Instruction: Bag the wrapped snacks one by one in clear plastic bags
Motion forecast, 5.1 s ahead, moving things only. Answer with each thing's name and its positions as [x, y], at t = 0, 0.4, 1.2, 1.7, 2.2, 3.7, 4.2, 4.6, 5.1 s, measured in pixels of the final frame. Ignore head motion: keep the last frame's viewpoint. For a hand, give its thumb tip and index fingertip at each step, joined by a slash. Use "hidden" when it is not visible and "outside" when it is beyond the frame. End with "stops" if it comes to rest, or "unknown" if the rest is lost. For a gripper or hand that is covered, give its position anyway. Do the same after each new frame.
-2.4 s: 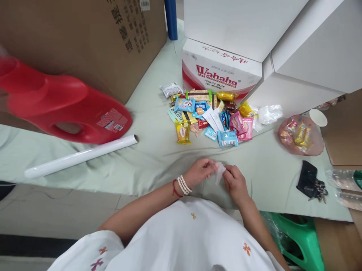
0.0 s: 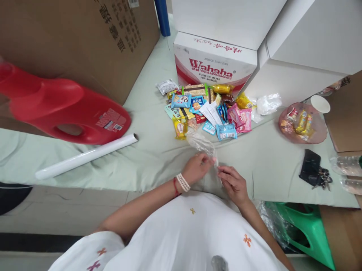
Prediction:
clear plastic bag: [204, 146] [212, 159] [207, 163] [208, 163] [211, 161] [211, 165] [209, 169] [210, 166] [198, 170]
left hand: [213, 158]/[207, 164] [199, 155]/[197, 160] [194, 159]/[198, 157] [198, 163]/[200, 163] [201, 159]/[205, 154] [221, 153]/[216, 152] [215, 156]/[211, 157] [206, 157]/[200, 155] [174, 135]/[172, 136]
right hand: [223, 178]/[216, 176] [234, 184]/[227, 180] [221, 162]/[220, 165] [221, 164]/[219, 166] [224, 144]/[222, 145] [220, 160]/[219, 161] [224, 161]/[225, 156] [237, 154]/[237, 155] [231, 155]/[235, 157]

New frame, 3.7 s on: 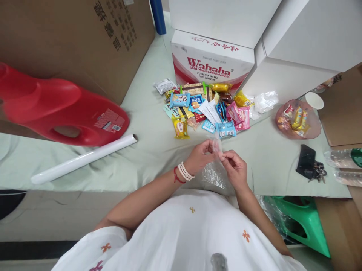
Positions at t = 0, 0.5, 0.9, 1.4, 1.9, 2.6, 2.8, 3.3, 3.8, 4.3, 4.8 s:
clear plastic bag: [214, 162] [213, 166] [214, 163] [201, 168] [208, 173] [201, 172] [201, 172] [198, 167] [200, 158] [204, 161] [200, 164]
light blue snack packet: [226, 129] [226, 129] [226, 129] [226, 129] [226, 129] [246, 131] [205, 157] [200, 166] [200, 166] [202, 164] [198, 164]
left hand: [222, 151]/[217, 150] [217, 153]/[212, 155] [208, 154]/[202, 153] [175, 134]/[173, 136] [183, 177]/[189, 163] [188, 171]/[191, 156] [188, 170]/[191, 155] [166, 194]/[174, 190] [172, 145]/[172, 142] [199, 171]/[204, 165] [181, 172]/[187, 174]
right hand: [222, 158]/[220, 159] [226, 158]/[227, 153] [238, 151]/[238, 152] [231, 152]/[235, 154] [239, 152]/[240, 155] [245, 142]/[250, 127] [210, 166]/[209, 149] [218, 200]/[210, 195] [227, 158]/[224, 155] [207, 145]/[203, 144] [207, 175]/[193, 171]

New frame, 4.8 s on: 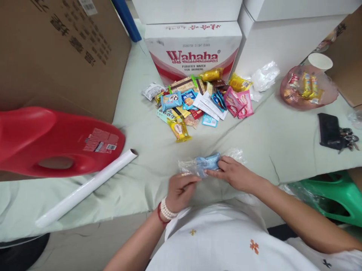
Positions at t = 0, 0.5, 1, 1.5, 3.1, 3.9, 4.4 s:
clear plastic bag: [210, 163] [213, 161] [216, 159] [205, 157] [295, 81] [295, 86] [295, 86]
light blue snack packet: [208, 163] [208, 162] [209, 160] [204, 157] [295, 81] [295, 86] [295, 86]
clear plastic bag: hidden hidden hidden hidden hidden [219, 156] [211, 162]
left hand: [192, 176]/[199, 178] [204, 170]/[204, 171] [214, 163]/[217, 158] [207, 161]/[205, 154] unknown
right hand: [222, 172]/[205, 172] [221, 173]/[206, 175] [232, 157]/[230, 150] [211, 160]/[206, 161] [289, 59]/[291, 55] [225, 151]/[225, 151] [232, 159]/[230, 160]

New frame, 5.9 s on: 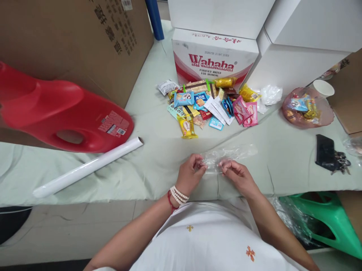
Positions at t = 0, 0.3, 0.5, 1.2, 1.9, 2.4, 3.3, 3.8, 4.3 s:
clear plastic bag: [222, 160] [211, 158] [202, 172] [239, 178] [219, 164] [223, 164] [217, 158] [222, 164] [222, 164]
left hand: [208, 165]/[204, 162] [186, 154]/[181, 150] [170, 162]/[169, 158] [228, 175]/[222, 174] [198, 152]/[193, 157] [211, 160]/[205, 159] [202, 155]/[202, 143] [199, 165]/[201, 154] [200, 167]/[204, 156]
right hand: [223, 168]/[225, 173] [237, 165]/[238, 169] [240, 163]/[242, 167] [247, 162]/[248, 166] [247, 154]/[250, 158] [238, 146]/[231, 149] [242, 135]/[241, 135] [262, 150]/[261, 150] [247, 113]/[250, 115]

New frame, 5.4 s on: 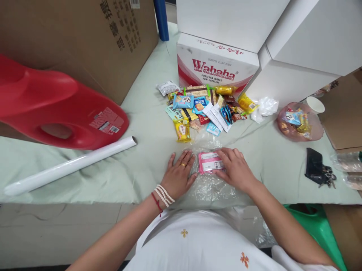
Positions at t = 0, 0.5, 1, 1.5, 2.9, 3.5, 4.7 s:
clear plastic bag: [214, 172] [214, 172] [214, 172] [214, 163] [211, 160] stops
left hand: [196, 173]/[197, 157] [196, 173]/[197, 157] [191, 175]/[197, 160] [185, 173]/[187, 176] [182, 151]/[187, 154] [188, 161]/[187, 161] [213, 162]/[206, 154]
right hand: [213, 172]/[213, 154] [215, 173]/[212, 155] [222, 179]/[220, 159] [241, 183]/[238, 184] [221, 173]/[203, 167] [219, 172]/[202, 167] [218, 162]/[213, 161]

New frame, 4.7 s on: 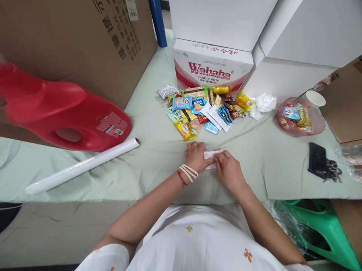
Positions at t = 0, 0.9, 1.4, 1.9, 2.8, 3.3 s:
clear plastic bag: [212, 157] [333, 124] [307, 110] stops
pink snack packets: [212, 157] [333, 124] [307, 110] stops
clear plastic bag: hidden hidden hidden hidden [224, 159] [211, 152]
left hand: [212, 160]/[206, 153] [195, 167]/[190, 159] unknown
right hand: [217, 159]/[212, 159] [327, 132]/[338, 129] [317, 102]/[315, 103] [274, 110]/[273, 109] [226, 166]/[225, 169] [212, 160]/[211, 159]

